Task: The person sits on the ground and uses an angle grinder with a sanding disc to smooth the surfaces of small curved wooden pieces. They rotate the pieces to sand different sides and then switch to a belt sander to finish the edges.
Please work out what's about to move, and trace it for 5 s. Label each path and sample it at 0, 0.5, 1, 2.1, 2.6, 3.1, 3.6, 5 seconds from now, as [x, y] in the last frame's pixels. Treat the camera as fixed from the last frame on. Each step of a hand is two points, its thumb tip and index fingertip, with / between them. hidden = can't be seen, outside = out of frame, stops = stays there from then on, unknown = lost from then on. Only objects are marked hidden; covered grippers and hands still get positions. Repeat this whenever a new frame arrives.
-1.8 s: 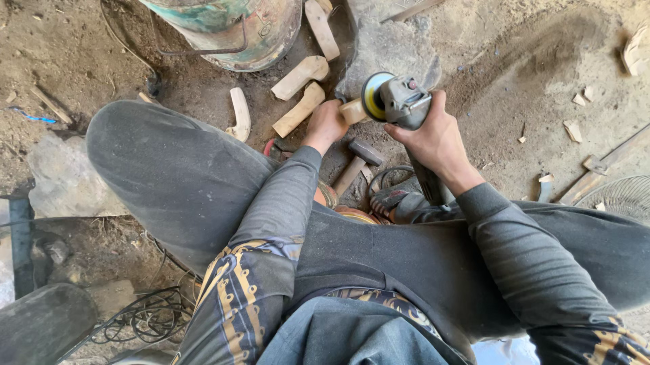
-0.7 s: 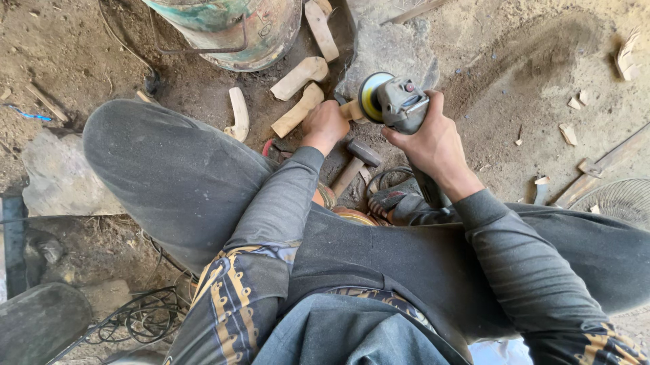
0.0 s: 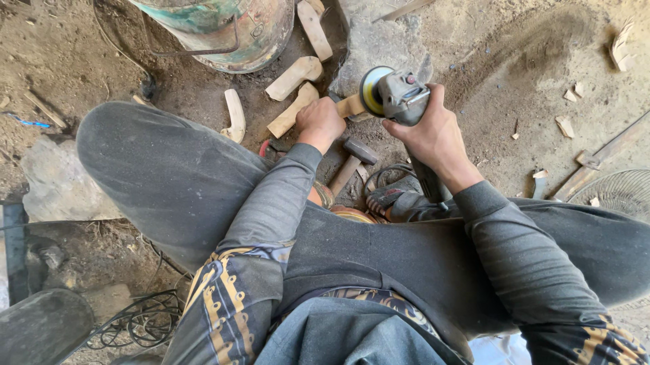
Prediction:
right hand: [387, 125]/[430, 87] [397, 116]/[437, 92] [392, 120]/[433, 87] [388, 126]/[429, 89] [390, 127]/[435, 85] [390, 130]/[431, 87] stops

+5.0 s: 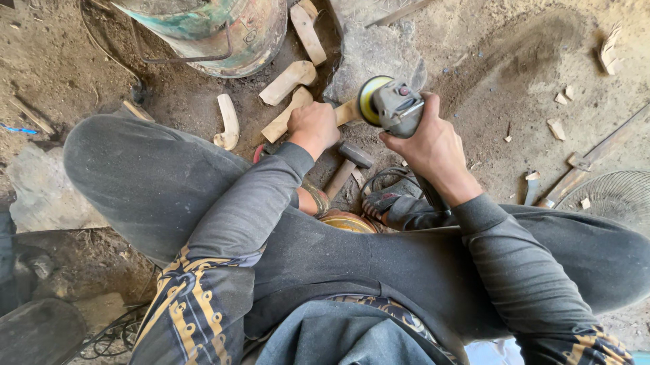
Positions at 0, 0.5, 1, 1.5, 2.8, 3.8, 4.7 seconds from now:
gray angle grinder with yellow sanding disc: [401, 118] [420, 106] [409, 112] [403, 113] [394, 117] [410, 104] [417, 102]
curved pale wooden handle piece: [345, 114] [345, 113] [352, 109] [358, 108] [358, 109] [350, 105] [348, 111]
left hand: [328, 131]/[326, 126] [322, 129]/[320, 122] [333, 117]/[333, 118] [339, 116]/[340, 120] [342, 116]/[341, 121] [335, 126]/[328, 118] [345, 143]/[334, 137]
right hand: [385, 139]/[427, 97] [397, 120]/[442, 90] [391, 130]/[435, 91] [387, 133]/[431, 91] [382, 138]/[420, 96] [394, 123]/[436, 89] [394, 121]/[442, 87]

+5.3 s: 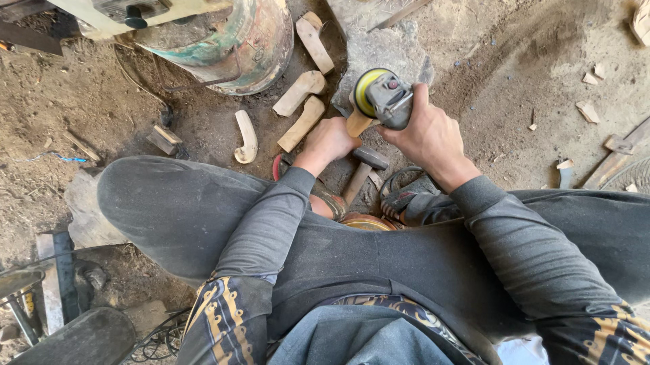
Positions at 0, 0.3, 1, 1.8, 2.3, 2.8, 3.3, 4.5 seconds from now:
gray angle grinder with yellow sanding disc: [393, 109] [408, 98] [411, 99] [404, 100] [397, 107] [398, 105] [398, 95] [402, 92]
curved pale wooden handle piece: [356, 122] [360, 113] [341, 102] stops
left hand: [358, 143]/[343, 134] [356, 146]/[342, 133] [326, 79]/[312, 78] [326, 65]/[315, 77] [331, 66]/[318, 76] [330, 65]/[319, 79] stops
right hand: [381, 130]/[416, 90] [387, 117]/[428, 87] [392, 119]/[437, 83] [387, 117]/[429, 77] [379, 127]/[423, 83] [382, 124]/[424, 81] [383, 116]/[426, 68] [386, 111]/[428, 65]

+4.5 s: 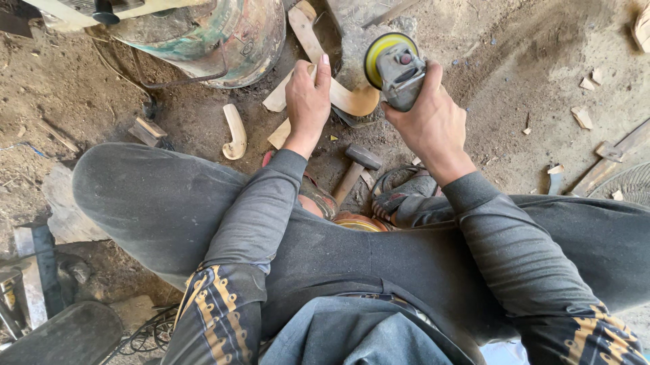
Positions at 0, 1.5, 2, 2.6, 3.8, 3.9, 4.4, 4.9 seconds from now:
gray angle grinder with yellow sanding disc: [402, 88] [395, 102] [399, 95] [395, 102] [467, 142] [469, 140] [469, 120] [427, 111]
curved pale wooden handle piece: [344, 97] [340, 98] [344, 98] [342, 97] [359, 80] [360, 80] [354, 86] [348, 97]
left hand: [326, 59]/[314, 74] [322, 62]/[315, 76] [326, 61]/[315, 76] [327, 60]/[316, 75] [349, 90]/[346, 70] [344, 87]/[328, 72] [338, 101]/[341, 104] [328, 105]/[334, 99]
right hand: [385, 107]/[430, 61] [374, 122]/[419, 82] [383, 117]/[426, 68] [374, 121]/[419, 86] [474, 112]/[474, 104] [484, 106]/[475, 107] [483, 101]/[488, 88] [408, 114]/[442, 95]

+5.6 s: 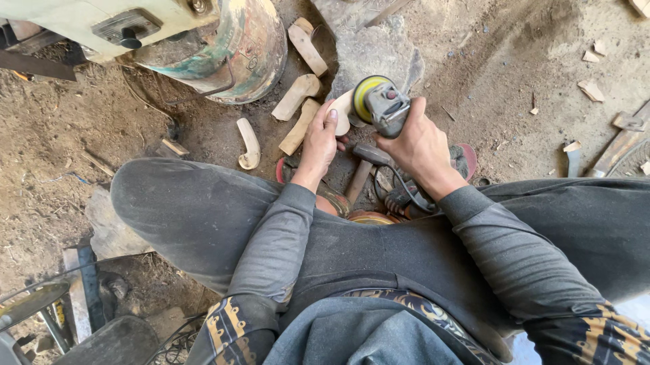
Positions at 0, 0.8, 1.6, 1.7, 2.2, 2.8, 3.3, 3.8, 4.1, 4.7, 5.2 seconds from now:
gray angle grinder with yellow sanding disc: [390, 118] [393, 113] [405, 104] [419, 99] [417, 97] [382, 112] [390, 107] [417, 99] [394, 104] [399, 103] [402, 102]
curved pale wooden handle piece: [342, 106] [344, 101] [349, 98] [351, 97] [346, 97] [333, 108] [337, 105] [342, 93] stops
left hand: [335, 110]/[337, 100] [334, 111]/[336, 95] [334, 113]/[336, 95] [335, 113]/[336, 96] [340, 119]/[331, 99] [340, 119]/[325, 95] [340, 120]/[326, 94] [339, 114]/[335, 96] [340, 118]/[327, 96] stops
right hand: [379, 139]/[414, 109] [379, 133]/[417, 95] [387, 122]/[429, 94] [397, 115]/[445, 88] [395, 114]/[441, 87] [365, 133]/[405, 88] [375, 128]/[417, 86] [394, 113]/[436, 87] [374, 123]/[416, 84] [378, 119]/[422, 84] [381, 118]/[423, 84]

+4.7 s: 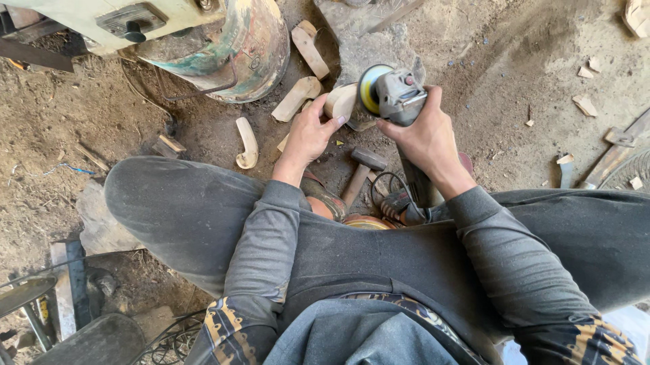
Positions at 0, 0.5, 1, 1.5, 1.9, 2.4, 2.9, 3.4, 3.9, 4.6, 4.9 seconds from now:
gray angle grinder with yellow sanding disc: [402, 106] [405, 106] [428, 100] [388, 114] [412, 105] [439, 96] [427, 107] [387, 126] [428, 104] [384, 127] [396, 116]
curved pale wooden handle piece: [342, 100] [344, 100] [351, 101] [337, 113] [347, 105] [356, 105] [355, 105] [345, 121] [357, 106] [344, 124] [347, 115]
left hand: [343, 119]/[333, 96] [344, 119]/[331, 94] [342, 125]/[338, 105] [344, 124]/[336, 102] [344, 125]/[334, 100] [329, 106]/[335, 103] [332, 101]/[345, 110] [333, 99]/[349, 123] [334, 101]/[348, 120] [329, 101]/[346, 125] [330, 100]/[342, 121]
right hand: [381, 123]/[426, 88] [384, 121]/[427, 88] [405, 112]/[453, 93] [369, 136]/[409, 100] [393, 119]/[435, 95] [414, 106]/[461, 90] [402, 119]/[450, 94] [371, 148]/[411, 109] [405, 116]/[450, 95] [369, 150]/[408, 108] [379, 137]/[420, 100]

